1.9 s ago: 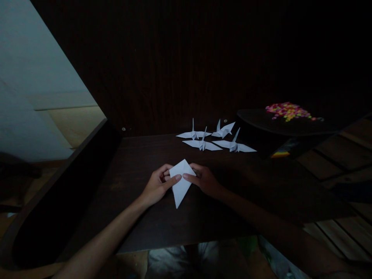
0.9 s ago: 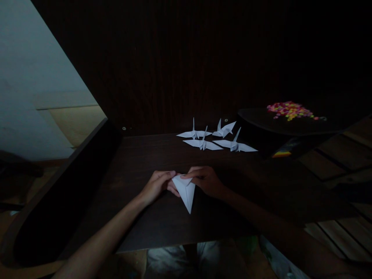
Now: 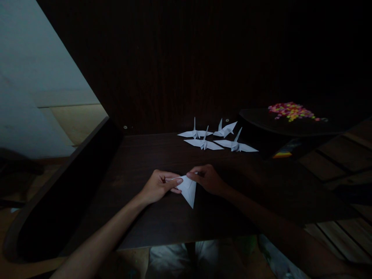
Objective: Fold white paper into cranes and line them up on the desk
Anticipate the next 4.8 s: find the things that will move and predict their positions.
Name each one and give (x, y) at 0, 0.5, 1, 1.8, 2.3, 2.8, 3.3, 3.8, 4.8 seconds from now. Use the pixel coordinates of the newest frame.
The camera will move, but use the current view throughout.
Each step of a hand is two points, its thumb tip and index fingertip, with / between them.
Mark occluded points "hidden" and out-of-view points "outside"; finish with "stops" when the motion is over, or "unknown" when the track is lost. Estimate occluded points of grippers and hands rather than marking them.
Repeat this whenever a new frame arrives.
partly folded white origami paper: (188, 188) (187, 185) (186, 184) (182, 189) (175, 187) (175, 190) (174, 190) (177, 193) (179, 186)
left hand: (185, 182)/(185, 183) (184, 178)/(183, 180) (182, 174)/(186, 183) (184, 180)/(180, 190) (178, 177)/(178, 180) (183, 181)/(181, 185) (183, 182)/(181, 186) (182, 174)/(180, 187) (180, 163)/(187, 177)
right hand: (186, 174)/(188, 181) (187, 173)/(190, 177) (189, 172)/(188, 177) (187, 176)/(189, 181) (186, 179)/(189, 187) (185, 183)/(187, 190) (185, 186)/(189, 189) (187, 183)/(190, 187) (184, 177)/(188, 185)

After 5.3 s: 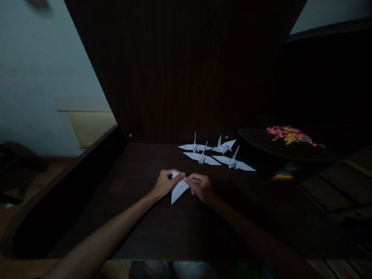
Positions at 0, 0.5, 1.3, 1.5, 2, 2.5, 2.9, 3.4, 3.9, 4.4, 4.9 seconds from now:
partly folded white origami paper: (178, 188) (182, 187) (184, 186) (184, 187) (184, 189) (184, 187) (184, 186) (186, 189) (184, 189) (184, 189) (186, 196)
left hand: (186, 174)/(183, 180) (181, 176)/(183, 180) (179, 181)/(182, 172) (180, 181)/(182, 176) (180, 175)/(179, 185) (181, 179)/(182, 177) (179, 177)/(180, 174) (179, 179)/(181, 175) (179, 178)/(182, 175) (178, 178)/(182, 173) (184, 182)/(188, 187)
right hand: (184, 178)/(187, 185) (185, 175)/(188, 181) (187, 173)/(189, 179) (188, 171)/(187, 178) (188, 171)/(191, 182) (186, 179)/(186, 177) (189, 176)/(188, 174) (191, 176)/(188, 176) (187, 172)/(187, 180) (187, 176)/(189, 184) (185, 181)/(189, 188)

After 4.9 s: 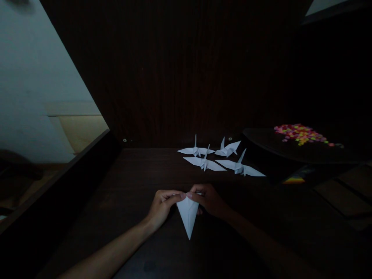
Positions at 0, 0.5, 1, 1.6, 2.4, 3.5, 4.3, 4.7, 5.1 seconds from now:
partly folded white origami paper: (188, 212) (190, 213) (193, 220) (192, 220) (188, 213) (184, 211) (183, 210) (187, 205) (187, 206)
left hand: (185, 194)/(190, 201) (187, 197)/(189, 205) (189, 207)/(191, 215) (188, 206)/(190, 214) (187, 194)/(186, 203) (182, 194)/(182, 199) (183, 191)/(182, 197) (181, 183)/(184, 197) (186, 191)/(184, 198)
right hand: (186, 194)/(191, 201) (187, 196)/(192, 203) (188, 201)/(193, 209) (190, 197)/(191, 208) (189, 191)/(189, 199) (187, 194)/(189, 196) (190, 204)/(186, 194) (190, 188)/(190, 195) (191, 186)/(192, 196)

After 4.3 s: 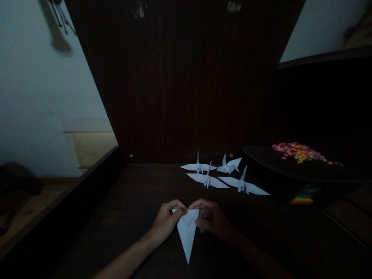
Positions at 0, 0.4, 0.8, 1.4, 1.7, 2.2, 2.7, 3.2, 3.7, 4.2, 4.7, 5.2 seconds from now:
partly folded white origami paper: (187, 230) (191, 225) (191, 225) (189, 221) (191, 219) (194, 220) (194, 220) (194, 221) (192, 221) (194, 220) (190, 217) (187, 216)
left hand: (187, 209)/(186, 216) (185, 200)/(188, 215) (190, 208)/(188, 216) (187, 202)/(182, 211) (187, 207)/(185, 209) (184, 211)/(182, 214) (190, 220)/(193, 218) (191, 217)/(191, 222) (189, 211)/(189, 213) (189, 217)/(188, 197) (184, 204)/(179, 194) (182, 202)/(179, 191)
right hand: (194, 223)/(190, 212) (193, 205)/(194, 214) (194, 203)/(196, 215) (195, 199)/(197, 209) (194, 198)/(197, 207) (196, 199)/(200, 207) (200, 198)/(202, 206) (201, 198)/(204, 205) (197, 200)/(210, 214) (198, 198)/(207, 212) (199, 197)/(202, 201) (197, 222)/(190, 201)

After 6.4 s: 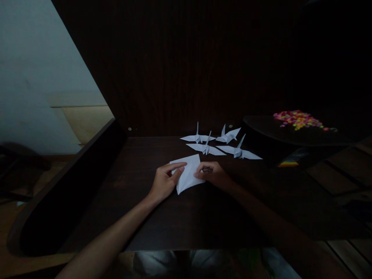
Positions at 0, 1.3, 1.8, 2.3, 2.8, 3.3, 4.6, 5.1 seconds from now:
partly folded white origami paper: (188, 173) (191, 164) (192, 164) (194, 168) (190, 171) (185, 178) stops
left hand: (184, 170)/(186, 167) (190, 189)/(190, 158) (190, 190)/(188, 157) (189, 193)/(190, 156) (183, 184)/(187, 168) (180, 190)/(179, 180) (181, 187)/(184, 166) (177, 177)/(180, 158)
right hand: (194, 175)/(198, 176) (202, 162)/(205, 154) (205, 159)/(203, 154) (204, 160)/(203, 160) (200, 166)/(198, 160) (193, 188)/(189, 179) (195, 182)/(189, 177) (194, 175)/(189, 174)

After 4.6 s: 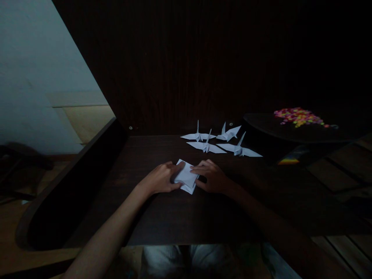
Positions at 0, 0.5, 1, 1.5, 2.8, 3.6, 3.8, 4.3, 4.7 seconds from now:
partly folded white origami paper: (186, 177) (185, 177) (186, 175) (184, 170) (183, 167) (188, 170) (188, 171) (187, 173) (184, 172)
left hand: (181, 184)/(185, 163) (178, 175)/(180, 156) (175, 170)/(181, 157) (173, 167)/(177, 152) (179, 174)/(178, 173) (180, 172)/(181, 172) (180, 171)/(181, 172) (178, 171)/(184, 162) (188, 170)/(194, 161)
right hand: (195, 180)/(189, 174) (195, 172)/(190, 172) (192, 169)/(187, 166) (188, 165)/(186, 158) (190, 159)/(189, 155) (200, 167)/(204, 171) (201, 167)/(198, 166) (199, 168)/(196, 167) (196, 173)/(195, 173)

